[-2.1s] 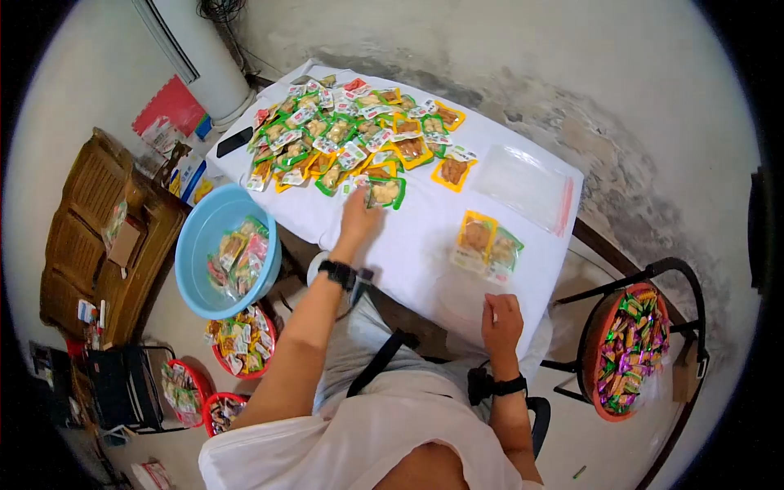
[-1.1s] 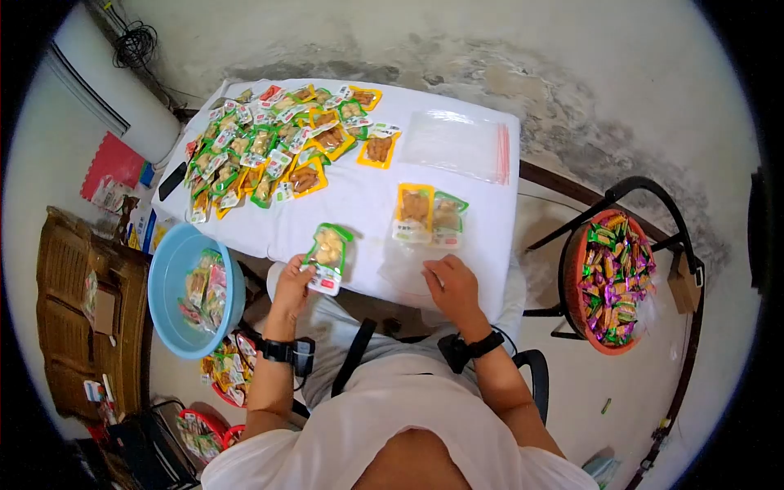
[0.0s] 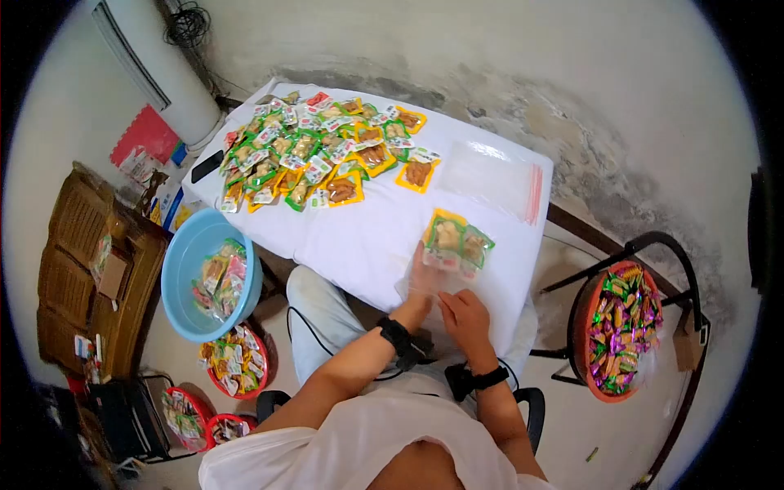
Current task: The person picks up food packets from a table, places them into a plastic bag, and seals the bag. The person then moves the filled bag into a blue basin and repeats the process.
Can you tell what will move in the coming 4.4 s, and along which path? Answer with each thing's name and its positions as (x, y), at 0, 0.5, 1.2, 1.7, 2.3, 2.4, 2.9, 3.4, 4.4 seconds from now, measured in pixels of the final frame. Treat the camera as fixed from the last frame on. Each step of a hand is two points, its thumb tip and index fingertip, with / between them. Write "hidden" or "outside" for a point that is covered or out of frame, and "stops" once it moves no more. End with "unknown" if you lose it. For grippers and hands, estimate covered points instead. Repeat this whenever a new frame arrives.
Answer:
green snack packet with pale slices: hidden hidden hidden hidden (331, 234) (341, 280) (418, 300) (413, 310) (468, 254)
left hand: (436, 254)/(427, 240) (441, 267)/(438, 249) (321, 151)/(330, 152) (328, 125)/(328, 127) (315, 221)/(316, 206) (323, 264)/(328, 246) (400, 310)/(399, 306) (398, 319)/(405, 312) (448, 269)/(444, 256)

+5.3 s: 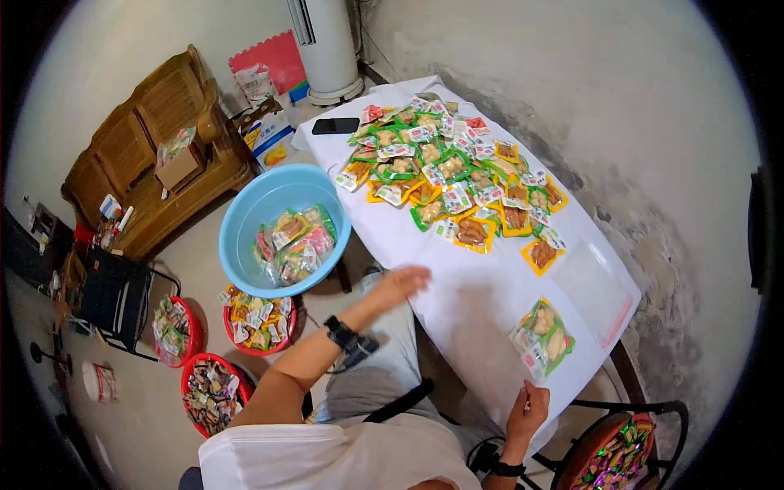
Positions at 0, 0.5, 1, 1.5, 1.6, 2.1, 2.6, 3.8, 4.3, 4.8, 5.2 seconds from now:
yellow snack packet: (354, 175) (353, 174) (393, 204) (489, 274) stops
red and white snack packet: (475, 125) (475, 125) (475, 125) (475, 125) (475, 125) (475, 125) (481, 126) (465, 319) (465, 317) (467, 323) (435, 330)
left hand: (423, 280)/(429, 271) (359, 198)/(358, 192) (391, 244)/(394, 220) (465, 270)/(475, 261) (459, 238)/(469, 229) (479, 116)/(472, 108) (471, 132)/(463, 123) (453, 327)/(446, 335) (446, 308)/(443, 282) (454, 315)/(459, 289) (415, 325)/(422, 315)
right hand: (521, 390)/(525, 382) (521, 387)/(523, 378) (521, 385)/(524, 377) (514, 385)/(518, 377) (512, 385)/(516, 376) (519, 387)/(521, 379) (530, 374)/(530, 368) (513, 388)/(516, 385) (509, 387)/(514, 381) (516, 384)/(519, 381) (518, 381)/(522, 376)

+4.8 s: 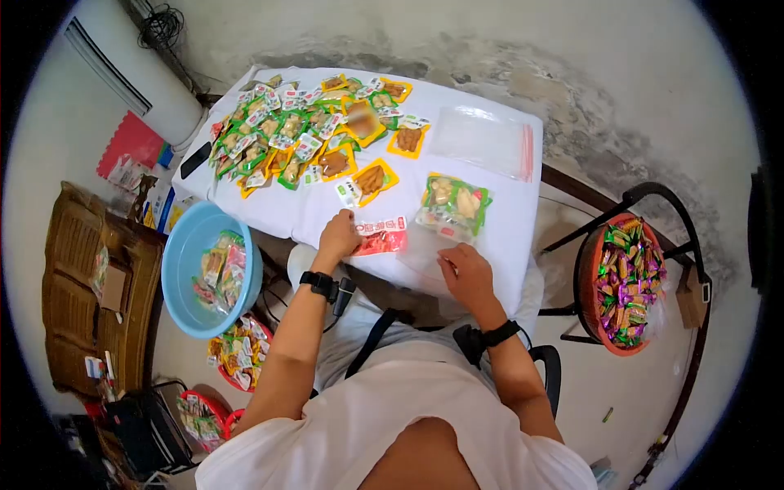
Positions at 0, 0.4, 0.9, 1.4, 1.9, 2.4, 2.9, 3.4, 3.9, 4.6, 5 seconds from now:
red and white snack packet: (379, 236) (344, 258) (432, 251) (449, 207) stops
left hand: (361, 237)/(351, 214) (324, 264)/(327, 253) (420, 271)/(426, 252) (435, 218)/(440, 208) (451, 237)/(457, 233) (323, 220)/(333, 216) (233, 154)/(235, 156) (241, 153)/(238, 149) (228, 150)/(221, 145) (237, 154)/(225, 138) (225, 145)/(225, 142)

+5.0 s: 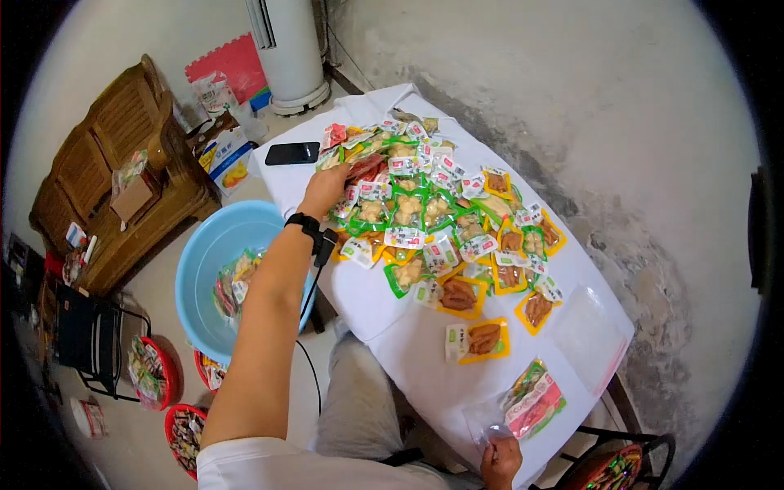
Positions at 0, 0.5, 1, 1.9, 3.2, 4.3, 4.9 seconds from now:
clear zip bag: (522, 407) (525, 409) (526, 409) (528, 410) (526, 408) (543, 436) (546, 434)
dark brown snack packet: hidden hidden hidden hidden hidden (512, 426) (541, 420)
bunch of green and red snack packets: (365, 160) (435, 225) (453, 251) (453, 251) (453, 251) hidden hidden
left hand: (344, 176)/(345, 171) (431, 246)/(441, 232) (358, 180)/(354, 172) (352, 182)/(346, 171) (342, 188)/(338, 185) (490, 434)/(500, 429) (516, 434)/(529, 432)
right hand: (491, 443)/(493, 440) (491, 450)/(494, 447) (495, 454)/(496, 449) (497, 456)/(499, 452) (492, 451)/(496, 448) (510, 460)/(513, 458) (511, 463)/(516, 458)

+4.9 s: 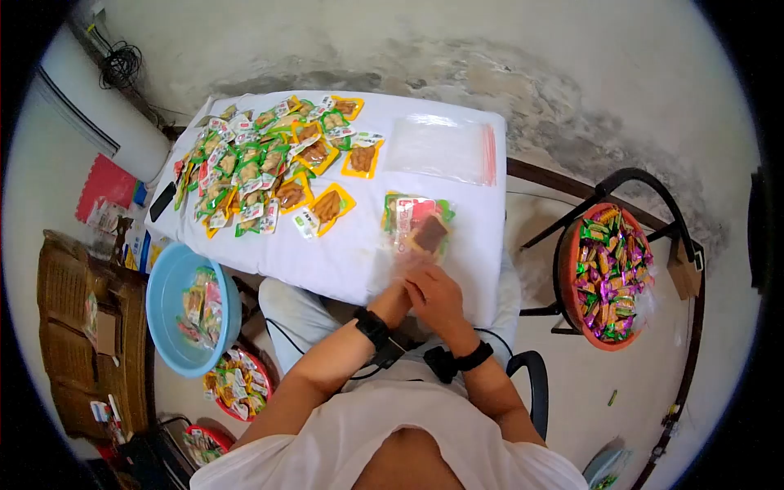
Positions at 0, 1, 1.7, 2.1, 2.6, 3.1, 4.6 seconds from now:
clear zip bag: (415, 235) (406, 238) (404, 242) (398, 241) (394, 237) (390, 235) (411, 243)
yellow snack packet: (323, 211) (323, 211) (316, 244) (326, 236) (322, 212) stops
green snack packet with pale slices: hidden hidden hidden hidden hidden (194, 211) (398, 314)
left hand: (415, 260)/(431, 251) (336, 260)/(333, 250) (304, 253)/(307, 249) (313, 242)/(316, 237) (266, 232)/(259, 225) (203, 216)/(197, 211) (362, 294)/(366, 264)
right hand: (408, 282)/(408, 274) (409, 280)/(410, 276) (403, 281)/(403, 277) (399, 282)/(399, 279) (402, 280)/(400, 277) (404, 279)/(401, 276) (414, 322)/(411, 311)

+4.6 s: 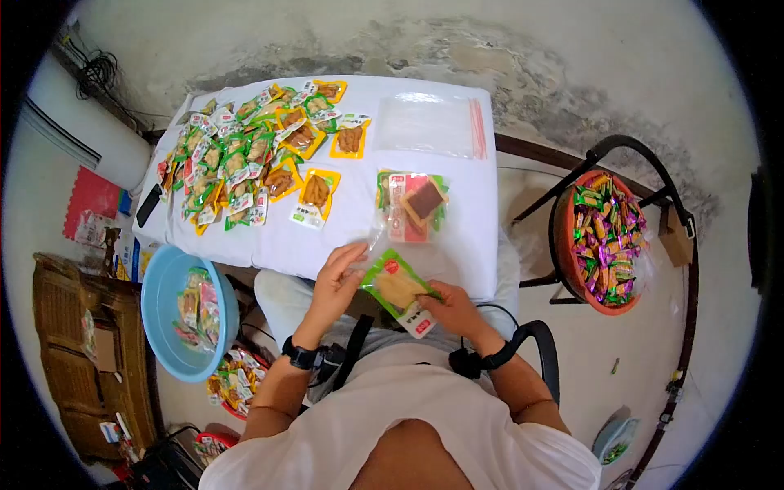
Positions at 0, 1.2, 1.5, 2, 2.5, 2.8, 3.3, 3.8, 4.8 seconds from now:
clear zip bag: (409, 218) (409, 223) (408, 220) (415, 230) (410, 228) (413, 197) (408, 236) stops
green snack packet with pale slices: (402, 292) (397, 219) (393, 210) (393, 211) (393, 211) hidden hidden hidden hidden
left hand: (363, 274)/(364, 243) (381, 262)/(387, 253) (385, 263)/(390, 258) (385, 278)/(392, 250) (369, 275)/(381, 263) (356, 203)/(364, 194) (350, 198)/(350, 194) (398, 206)/(395, 181) (408, 195)/(404, 190)
right hand: (419, 299)/(414, 288) (404, 245)/(401, 231) (402, 234)/(398, 230) (450, 271)/(462, 244) (448, 272)/(441, 259) (462, 197)/(461, 194) (459, 193)/(458, 192) (453, 195)/(453, 193) (426, 194)/(429, 191)

